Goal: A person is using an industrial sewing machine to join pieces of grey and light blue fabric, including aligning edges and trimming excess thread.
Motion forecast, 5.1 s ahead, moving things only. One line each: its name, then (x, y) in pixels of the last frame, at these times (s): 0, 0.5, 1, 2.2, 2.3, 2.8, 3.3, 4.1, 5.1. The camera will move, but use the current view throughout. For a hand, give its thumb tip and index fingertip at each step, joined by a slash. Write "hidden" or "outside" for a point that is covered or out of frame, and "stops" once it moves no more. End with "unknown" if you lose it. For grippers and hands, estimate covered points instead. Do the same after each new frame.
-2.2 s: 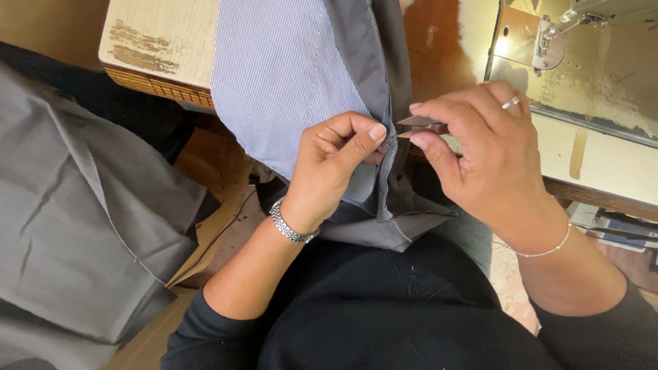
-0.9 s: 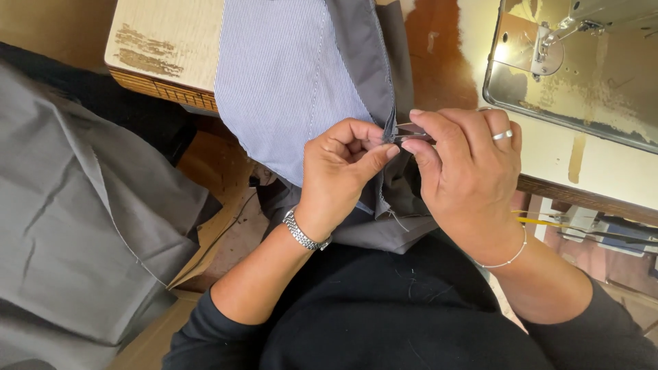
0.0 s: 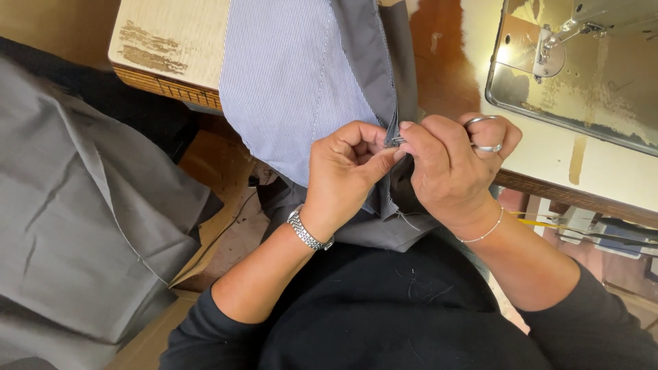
grey trouser piece with blue striped pocket: (339, 103) (338, 102) (339, 101) (380, 152) (384, 153) (398, 144) (402, 139) (438, 128) (465, 104)
metal thread snips: (416, 138) (420, 136) (435, 128) (651, 103) stops
left hand: (402, 152)/(389, 144) (404, 149)/(389, 144) (402, 152)/(393, 146) (492, 114)/(462, 98) (479, 110)/(475, 84) (439, 76)/(438, 66) (483, 89)/(471, 52) outside (474, 63)/outside
right hand: (430, 122)/(407, 134) (417, 123)/(409, 133) (429, 145)/(439, 106) (438, 148)/(473, 127) (462, 136)/(476, 115) (477, 143)/(481, 105) (535, 131)/(543, 106) (573, 93)/(560, 62) (532, 154)/(534, 141)

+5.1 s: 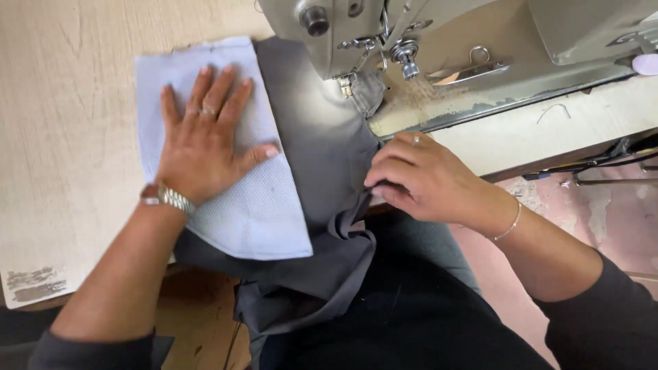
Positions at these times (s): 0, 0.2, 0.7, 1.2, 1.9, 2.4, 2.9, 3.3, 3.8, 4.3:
grey trouser piece with blue striped pocket: (293, 180) (290, 179) (284, 166) (278, 176) (282, 173) (285, 174) (291, 173) (291, 168) stops
left hand: (276, 148)/(249, 79) (272, 138)/(252, 68) (404, 225)/(378, 178) (368, 191)/(353, 177) (407, 219)/(383, 170) (339, 183)/(337, 179) (386, 188)/(382, 158) (376, 202)/(394, 176) (386, 197)/(397, 176) (392, 200)/(399, 176)
right hand: (381, 183)/(370, 176) (393, 181)/(366, 178) (403, 188)/(390, 188) (361, 129)/(368, 118) (409, 168)/(408, 133) (393, 184)/(373, 169) (391, 216)/(375, 209) (394, 219)/(375, 215) (395, 223)/(376, 217) (401, 222)/(384, 221)

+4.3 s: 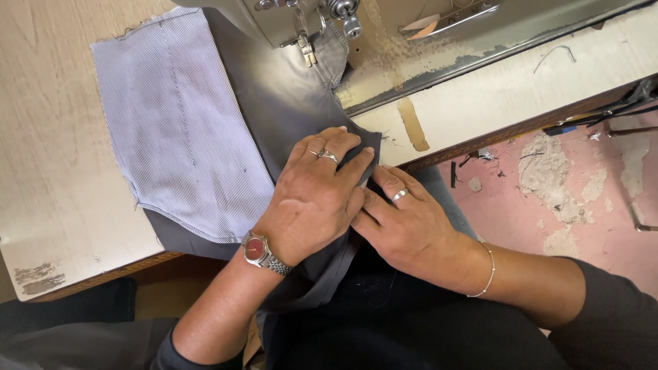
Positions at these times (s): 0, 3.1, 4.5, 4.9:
grey trouser piece with blue striped pocket: (247, 149) (242, 150) (232, 143) (224, 135)
left hand: (359, 179)/(366, 152) (341, 152)/(330, 89) (335, 144)/(323, 80) (335, 144)/(320, 80)
right hand: (367, 202)/(352, 201) (383, 35)/(376, 44) (379, 57)/(349, 40) (348, 54)/(327, 50)

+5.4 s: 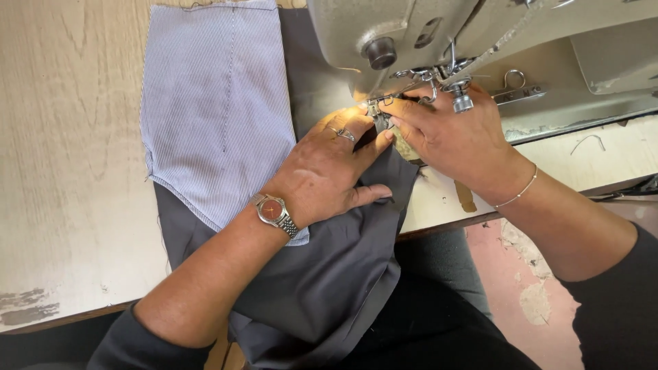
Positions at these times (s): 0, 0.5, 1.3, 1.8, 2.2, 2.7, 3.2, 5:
right hand: (410, 109)/(389, 102) (412, 102)/(390, 94) outside/(650, 165) (638, 101)/outside (638, 103)/outside (551, 125)/(561, 107) (403, 79)/(413, 82) unknown

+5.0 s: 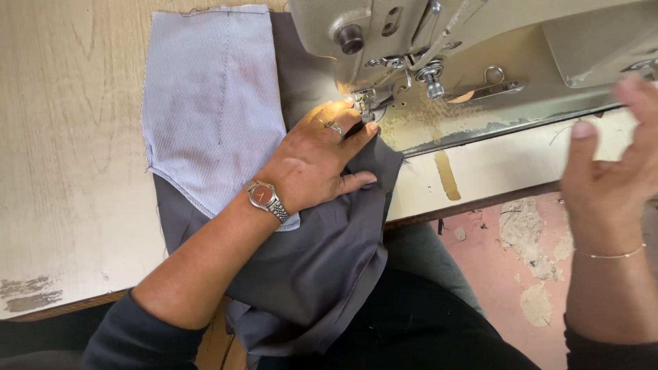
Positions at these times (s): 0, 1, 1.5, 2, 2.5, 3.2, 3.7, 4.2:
grey trouser piece with blue striped pocket: (262, 164) (284, 180) (281, 177) (275, 177) (262, 172) (254, 156) (240, 137) (230, 127)
left hand: (371, 179)/(373, 123) (374, 177)/(387, 177) (363, 168)/(381, 170) (378, 185)/(389, 173) (374, 176)/(381, 172) (370, 160)/(378, 155) (357, 146)/(368, 141) (351, 135)/(358, 136)

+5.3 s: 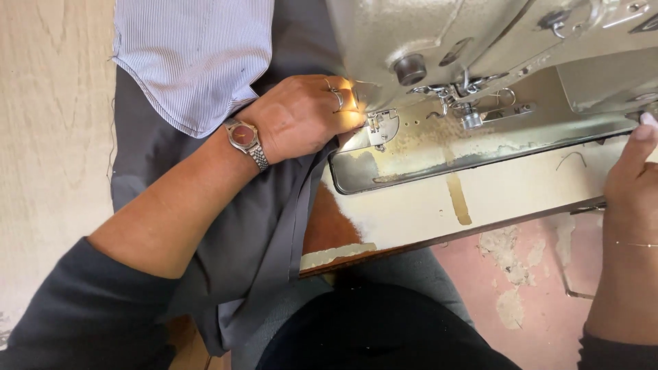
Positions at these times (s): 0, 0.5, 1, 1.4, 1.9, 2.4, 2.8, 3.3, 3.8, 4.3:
grey trouser piece with blue striped pocket: (221, 128) (229, 123) (222, 105) (205, 76) (205, 70) (192, 206) (247, 302) (264, 295) (267, 296) (274, 285)
metal thread snips: (500, 112) (500, 112) (500, 112) (495, 103) (344, 37) (465, 114) (388, 221) (369, 201) (350, 201) (390, 307)
left hand: (336, 116)/(332, 129) (347, 121)/(338, 104) (345, 95)/(357, 82) (302, 21)/outside (304, 8)/outside (335, 170)/(259, 101) (355, 273)/(315, 249) (306, 200)/(313, 218) (300, 195)/(315, 204) (313, 165)/(339, 154)

